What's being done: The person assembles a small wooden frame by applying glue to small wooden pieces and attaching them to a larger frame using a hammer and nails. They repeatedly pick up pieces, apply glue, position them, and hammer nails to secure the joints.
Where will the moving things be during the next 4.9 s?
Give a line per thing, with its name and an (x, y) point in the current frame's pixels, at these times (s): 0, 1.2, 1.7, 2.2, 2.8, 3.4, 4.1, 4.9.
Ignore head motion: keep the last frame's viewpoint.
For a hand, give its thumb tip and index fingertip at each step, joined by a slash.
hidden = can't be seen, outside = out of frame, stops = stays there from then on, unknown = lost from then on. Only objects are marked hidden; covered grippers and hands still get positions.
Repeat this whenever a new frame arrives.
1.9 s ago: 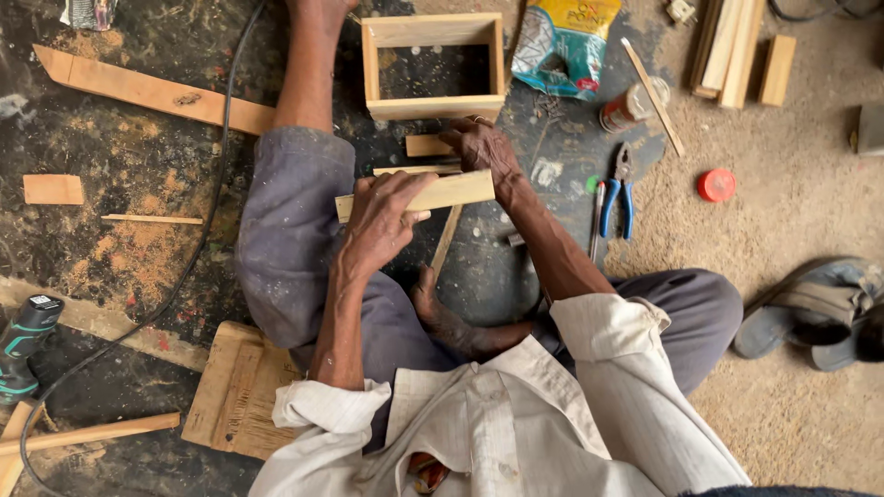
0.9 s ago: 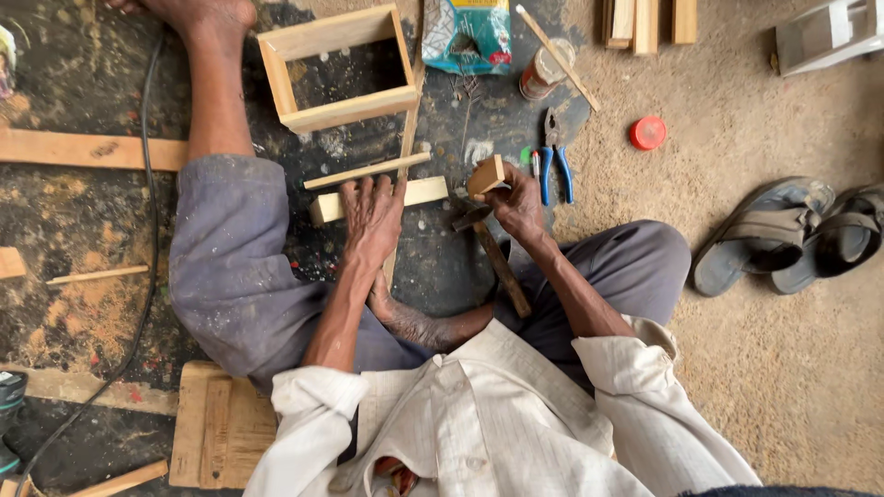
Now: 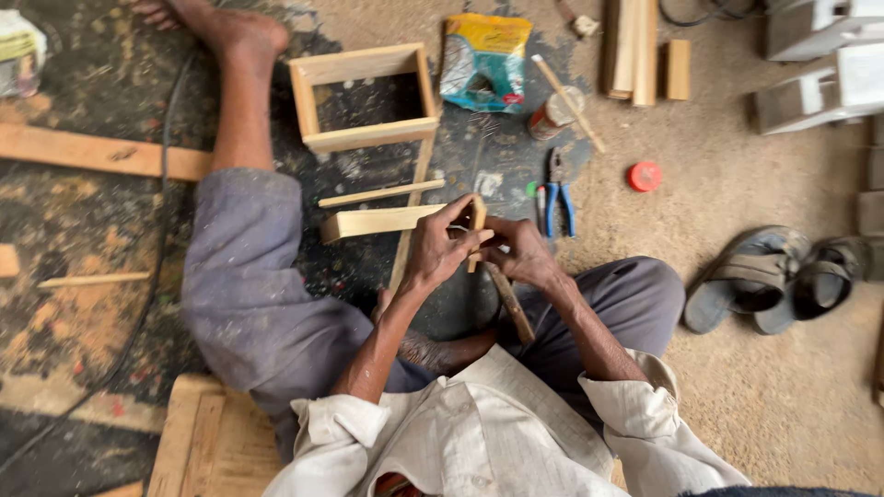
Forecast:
small wooden block: (477, 221) (483, 202) stops
thin wooden glue stick: (569, 104) (665, 109) (624, 113) (589, 105) (596, 102) (592, 107) (614, 109) (557, 211)
left hand: (486, 234)/(472, 196) (490, 216)/(492, 190) stops
right hand: (488, 255)/(480, 226) (703, 110)/(698, 121) (646, 114)/(645, 116) (595, 90)/(598, 95) (608, 91)/(614, 98) (589, 92)/(592, 95) (627, 102)/(633, 108) (599, 216)/(590, 214)

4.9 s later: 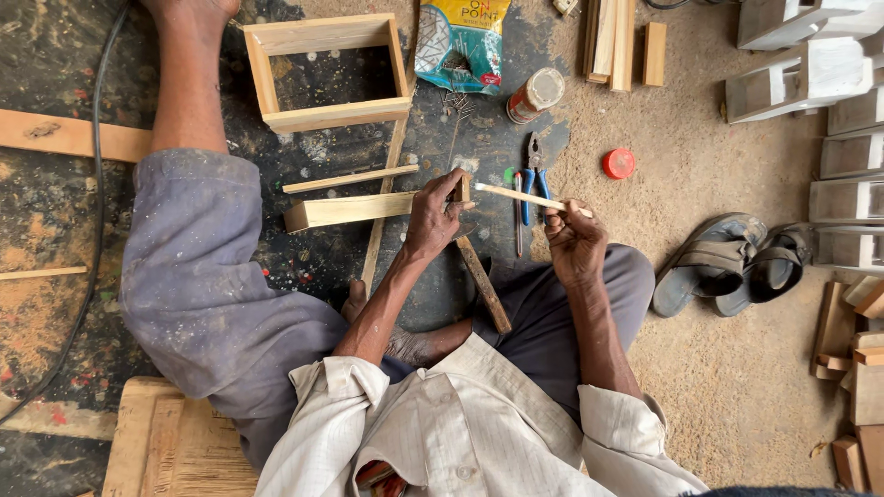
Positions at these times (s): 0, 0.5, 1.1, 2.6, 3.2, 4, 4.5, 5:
thin wooden glue stick: (533, 199) (524, 199) (531, 197) (524, 211) (514, 219) (531, 199) (552, 82) (558, 100)
right hand: (575, 205)/(566, 202) (566, 203)/(558, 202) (572, 199)/(566, 199) (552, 221)/(550, 218) (549, 221)/(546, 219) (573, 207)/(569, 207) (574, 97)/(582, 87) (593, 141)/(623, 123)

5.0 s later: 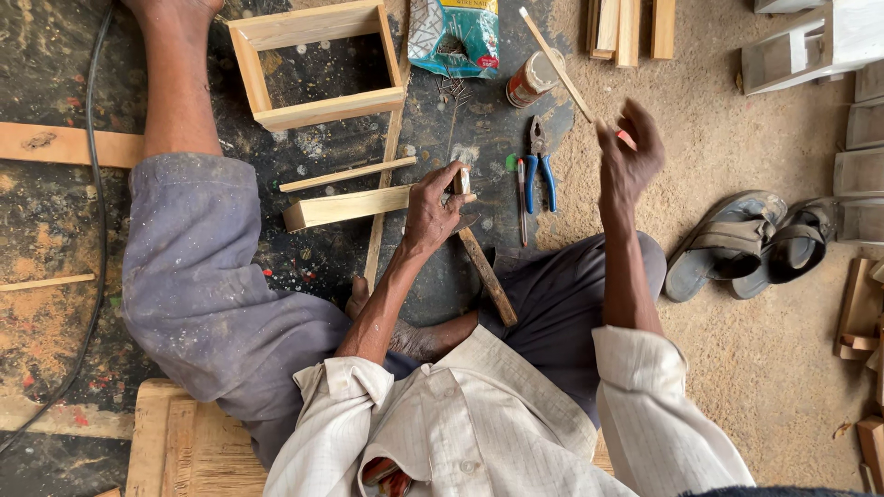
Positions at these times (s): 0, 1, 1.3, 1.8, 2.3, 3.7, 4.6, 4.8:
long pale wooden slat with end piece: (355, 206) (363, 201) (382, 197) (385, 200) (385, 205) stops
small wooden block: (461, 184) (466, 191) (451, 193) (454, 197) (456, 200) (453, 200) hidden hidden
left hand: (468, 195)/(467, 165) (418, 205)/(419, 172) (421, 211)/(440, 174) (441, 212)/(447, 175) (450, 210)/(450, 178) stops
right hand: (598, 121)/(629, 100) (460, 208)/(462, 179) (445, 203)/(444, 176) (452, 201)/(445, 178) stops

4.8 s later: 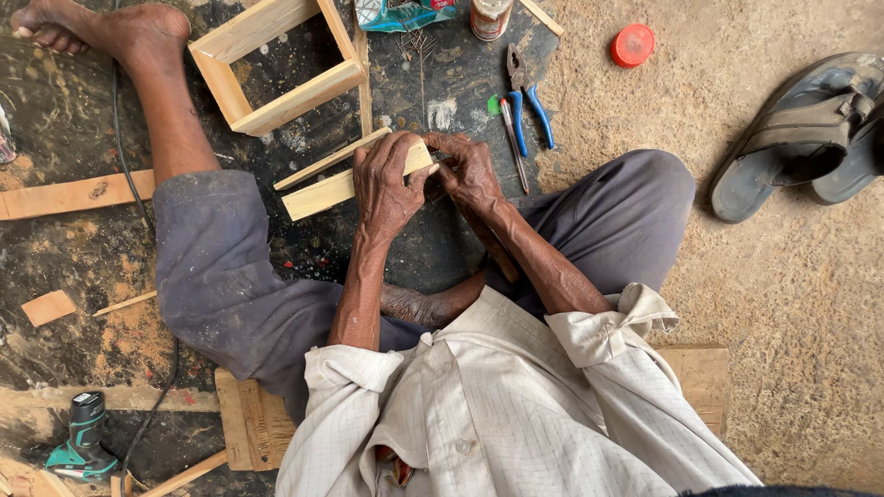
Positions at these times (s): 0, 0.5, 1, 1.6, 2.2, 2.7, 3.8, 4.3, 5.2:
wooden-handled hammer: (489, 242) (489, 242) (489, 242) (489, 242) (472, 214) (482, 176) (498, 173) stops
right hand: (438, 165)/(420, 140) (442, 166)/(421, 139) (485, 139)/(484, 105) (461, 145)/(463, 126) (463, 221)/(461, 204) (479, 199)/(495, 155) (432, 168)/(419, 141) stops

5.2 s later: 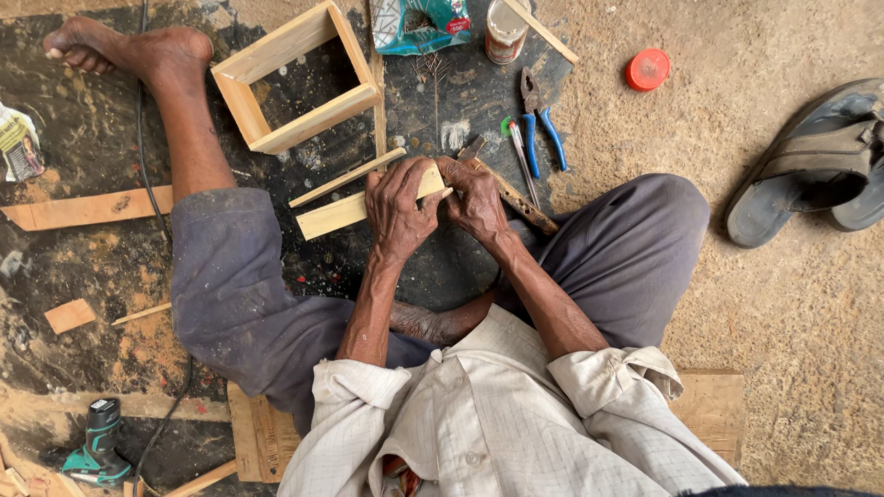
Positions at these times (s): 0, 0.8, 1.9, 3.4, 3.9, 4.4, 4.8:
wooden-handled hammer: (511, 192) (511, 192) (511, 192) (481, 194) (473, 190) stops
right hand: (449, 190)/(431, 159) (460, 211)/(450, 176) (444, 184)/(435, 155) (480, 212)/(474, 186) (494, 224)/(465, 186) (498, 218)/(471, 185) (489, 215)/(470, 190)

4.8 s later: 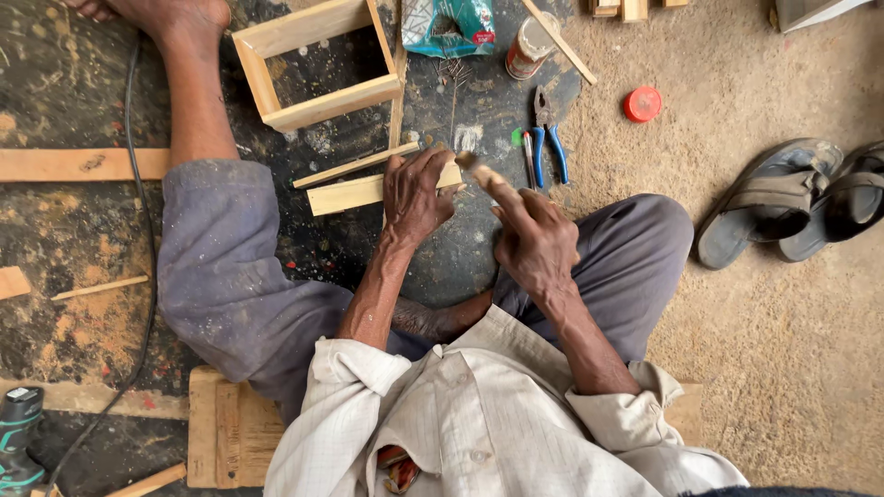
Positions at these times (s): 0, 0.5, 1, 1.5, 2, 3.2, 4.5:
wooden-handled hammer: (495, 186) (493, 190) (491, 190) (490, 191) (492, 192) (516, 211) (519, 203)
left hand: (452, 188)/(448, 154) (458, 187)/(449, 154) (453, 188)/(451, 157) (453, 186)/(446, 151) (449, 185)/(450, 156) (449, 193)/(443, 144) (456, 70)/(473, 52)
right hand: (507, 213)/(497, 185) (510, 221)/(490, 186) (509, 228)/(488, 184) (505, 221)/(490, 185) (504, 206)/(492, 182) (519, 214)/(521, 185) (511, 213)/(507, 187)

